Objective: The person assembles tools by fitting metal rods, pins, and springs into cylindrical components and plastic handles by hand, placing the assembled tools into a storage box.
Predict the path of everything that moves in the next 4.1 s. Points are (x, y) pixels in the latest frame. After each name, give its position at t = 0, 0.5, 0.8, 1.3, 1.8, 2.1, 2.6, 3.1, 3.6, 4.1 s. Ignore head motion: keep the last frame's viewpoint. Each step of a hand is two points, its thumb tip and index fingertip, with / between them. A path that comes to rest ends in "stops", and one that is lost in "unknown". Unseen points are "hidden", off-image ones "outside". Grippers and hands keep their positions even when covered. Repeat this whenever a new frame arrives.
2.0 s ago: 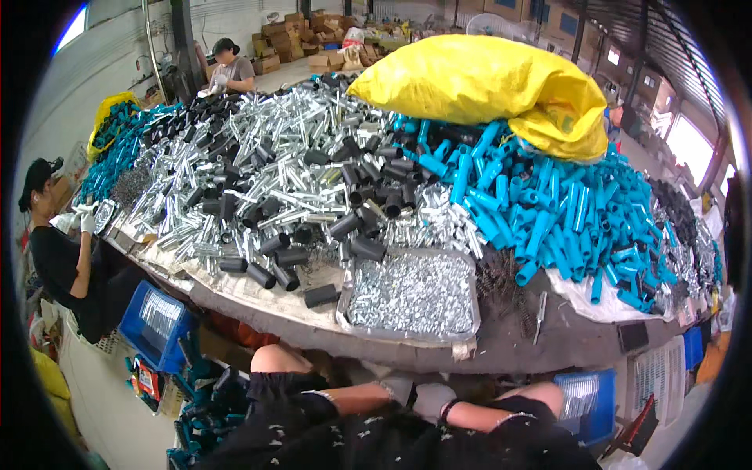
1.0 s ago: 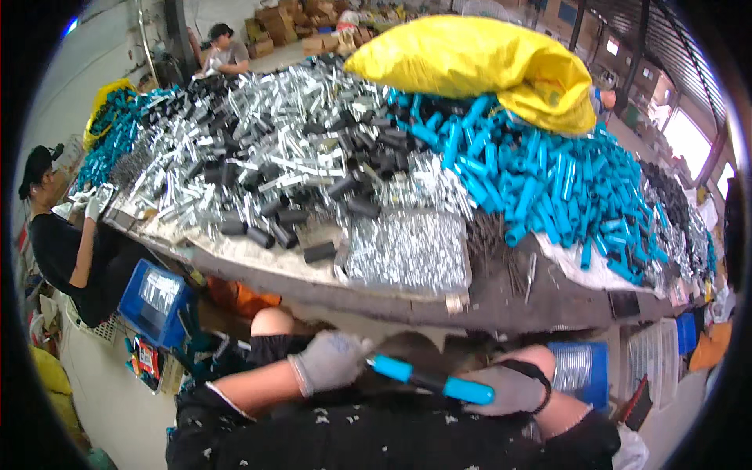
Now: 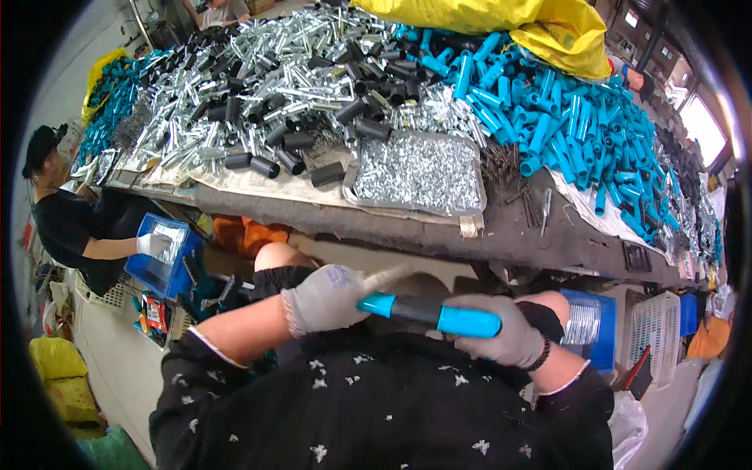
teal and black assembled hand tool: (423, 314) (433, 313) (459, 288) (443, 294) (426, 286) (421, 292) (413, 301) (405, 308) (415, 303) (406, 312)
left hand: (371, 305)/(396, 252) (392, 321)/(411, 276) (389, 289)/(389, 256) (382, 278)/(375, 255) (385, 278)/(382, 255) (418, 311)/(416, 303) (424, 308)/(425, 299) (407, 303)/(409, 296) (413, 304)/(417, 299) (416, 316)/(419, 306)
right hand: (466, 348)/(454, 316) (468, 341)/(456, 317) (486, 296)/(485, 286) (453, 296)/(461, 297) (436, 296)/(442, 289) (431, 312)/(434, 311) (420, 316)/(426, 313) (416, 312)/(425, 311) (420, 309)/(419, 304) (412, 318)/(412, 310)

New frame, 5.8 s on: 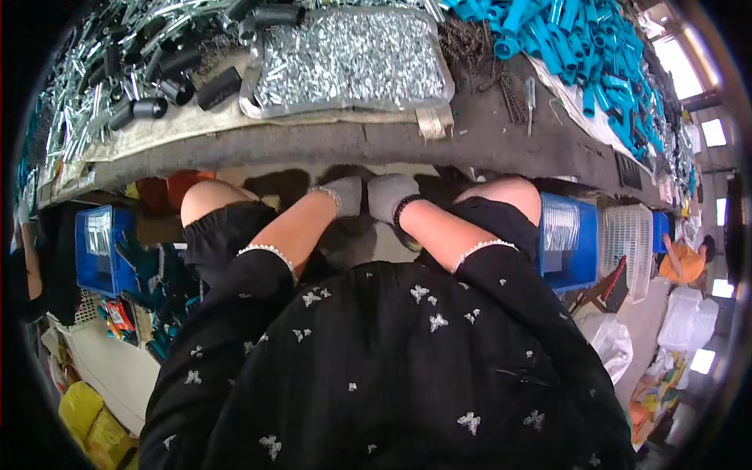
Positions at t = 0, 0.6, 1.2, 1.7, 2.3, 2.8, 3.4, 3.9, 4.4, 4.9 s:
right hand: (359, 198)/(362, 197) (355, 212)/(366, 203) (354, 210)/(354, 206) (354, 215)/(355, 210) (360, 216)/(369, 216) (362, 210)/(366, 208) (360, 207)/(363, 202) (353, 212)/(355, 202) (365, 207)/(369, 208) (361, 203)/(364, 200)

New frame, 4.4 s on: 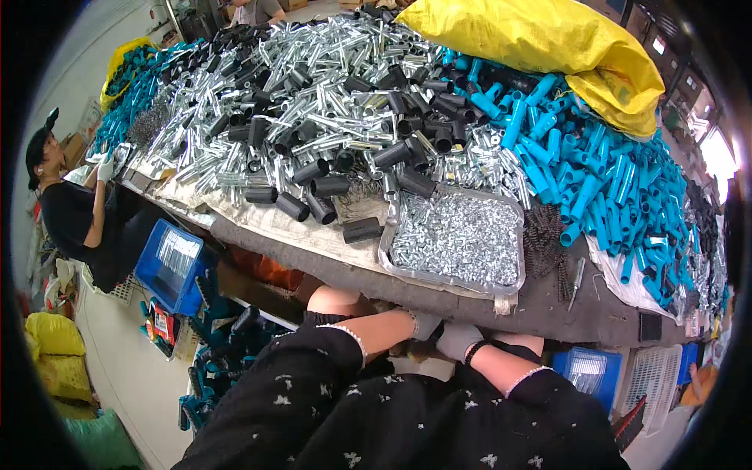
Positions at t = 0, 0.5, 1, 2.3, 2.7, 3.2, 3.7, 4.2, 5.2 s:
teal and black assembled hand tool: hidden hidden hidden (429, 386) (270, 413) (256, 403) hidden hidden hidden
left hand: (439, 339)/(438, 331) (441, 339)/(442, 328) (433, 337)/(434, 325) (388, 408)/(390, 364) (232, 424)/(224, 398) (243, 405)/(241, 385) (269, 412)/(261, 398) (288, 388)/(277, 370) (334, 386)/(330, 363)
right hand: (439, 337)/(442, 338) (438, 333)/(440, 331) (427, 341)/(428, 335) (477, 417)/(477, 394) (300, 426)/(290, 398) (276, 417)/(260, 401) (287, 398)/(276, 380) (322, 380)/(320, 355) (572, 284)/(585, 263)

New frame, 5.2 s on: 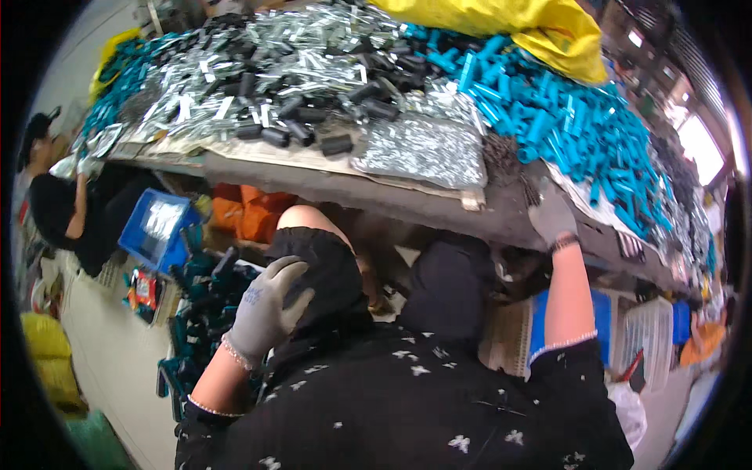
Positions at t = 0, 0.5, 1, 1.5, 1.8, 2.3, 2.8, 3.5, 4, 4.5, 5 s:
slotted silver metal rod with thin tip: (547, 186) (553, 184) (535, 182) (547, 201) (505, 221) (450, 213) (409, 250) (361, 306) (407, 293) (442, 280) (421, 267)
short silver metal sleeve: hidden hidden hidden (494, 122) (437, 226) (394, 238) (409, 262) (410, 284) (411, 298) (442, 283) (423, 266)
dark coil spring: hidden hidden hidden hidden hidden hidden hidden hidden hidden (476, 281) (431, 263)
left hand: (309, 294)/(305, 268) (299, 85)/(304, 78) (443, 108)/(441, 100) (490, 117)/(481, 105) (425, 207)/(430, 205) (373, 228)/(392, 232) (370, 271)/(375, 258) (348, 311)/(348, 302) (389, 288)/(393, 283) (437, 266)/(433, 269) (406, 272)/(411, 263)
right hand: (533, 203)/(543, 184) (563, 190)/(564, 189) (574, 214)/(570, 213) (584, 237)/(579, 234) (557, 250)/(544, 246) (492, 249)/(486, 254) (444, 264)/(451, 261) (442, 142)/(443, 128) (460, 275)/(455, 270) (476, 286)/(481, 279) (598, 309)/(600, 309)

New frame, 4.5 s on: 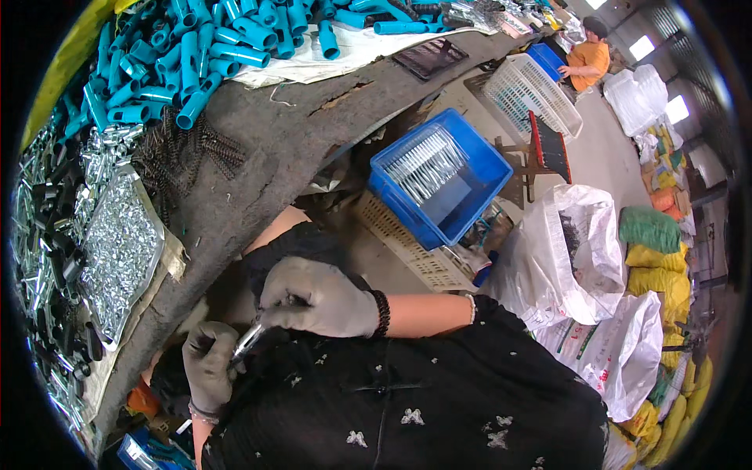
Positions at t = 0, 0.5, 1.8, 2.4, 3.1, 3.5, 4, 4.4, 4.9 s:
slotted silver metal rod with thin tip: (244, 345) (230, 328) (216, 351) (215, 378) (231, 396) (210, 391) (235, 394) (237, 388) (234, 386)
short silver metal sleeve: (251, 337) (233, 319) (215, 342) (213, 367) (230, 382) (210, 380) (238, 381) (239, 376) (236, 373)
dark coil spring: (266, 317) (235, 305) (209, 326) (209, 354) (227, 361) (211, 360) (241, 363) (237, 362) hidden
silver metal cylinder with needle pin: hidden hidden (228, 330) (244, 354) (251, 311) (254, 297) (246, 341) (237, 360) (236, 356)
left hand: (229, 335)/(232, 336) (227, 347)/(223, 329) (241, 376)/(236, 368) (236, 399)/(231, 393) (242, 405)/(222, 388) (214, 409)/(210, 392) (238, 409)/(230, 395) (240, 404)/(230, 395) (240, 401)/(226, 396)
right hand: (270, 323)/(269, 307) (452, 133)/(455, 129) (225, 348)/(221, 339) (245, 363)/(244, 356) (248, 324)/(249, 310) (252, 310)/(254, 300) (247, 361)/(246, 346) (224, 352)/(233, 355) (225, 341)/(228, 341)

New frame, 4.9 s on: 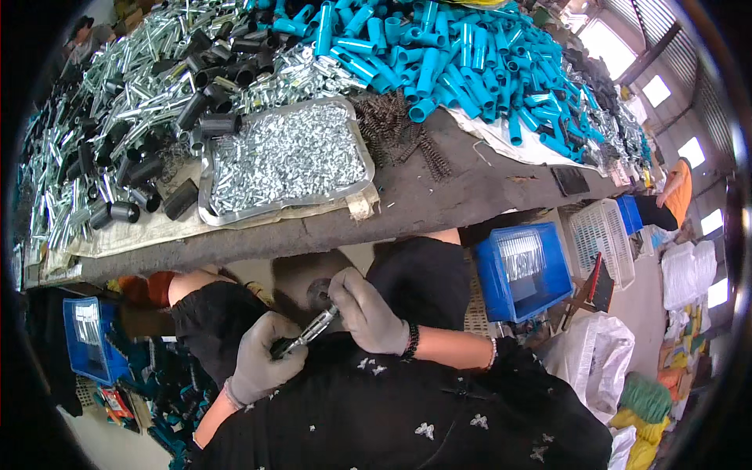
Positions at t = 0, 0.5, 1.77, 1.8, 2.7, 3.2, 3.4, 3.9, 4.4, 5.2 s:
slotted silver metal rod with thin tip: (308, 335) (303, 323) (283, 358) (283, 358) (258, 370) (246, 376) (239, 380) (256, 368) hidden hidden
short silver metal sleeve: (320, 324) (316, 312) (296, 344) (296, 345) hidden hidden (247, 362) hidden hidden hidden
teal plastic tube housing: hidden hidden (346, 304) (342, 307) (300, 329) (264, 317) (273, 322) (290, 327) (306, 338) (294, 342)
left hand: (301, 350)/(291, 338) (296, 344)/(287, 326) (273, 356)/(274, 349) (277, 357)/(277, 350) (292, 350)/(305, 322) (216, 324)/(271, 329) (214, 320)/(272, 340) (264, 360)/(264, 335) (269, 350)/(279, 331) (282, 349)/(298, 334)
right hand: (333, 292)/(333, 294) (349, 278)/(347, 268) (362, 291)/(356, 280) (355, 296)/(349, 285) (301, 319)/(301, 305) (260, 293)/(267, 294) (278, 292)/(282, 296) (297, 305)/(297, 303) (309, 319)/(310, 314) (291, 322)/(290, 317)

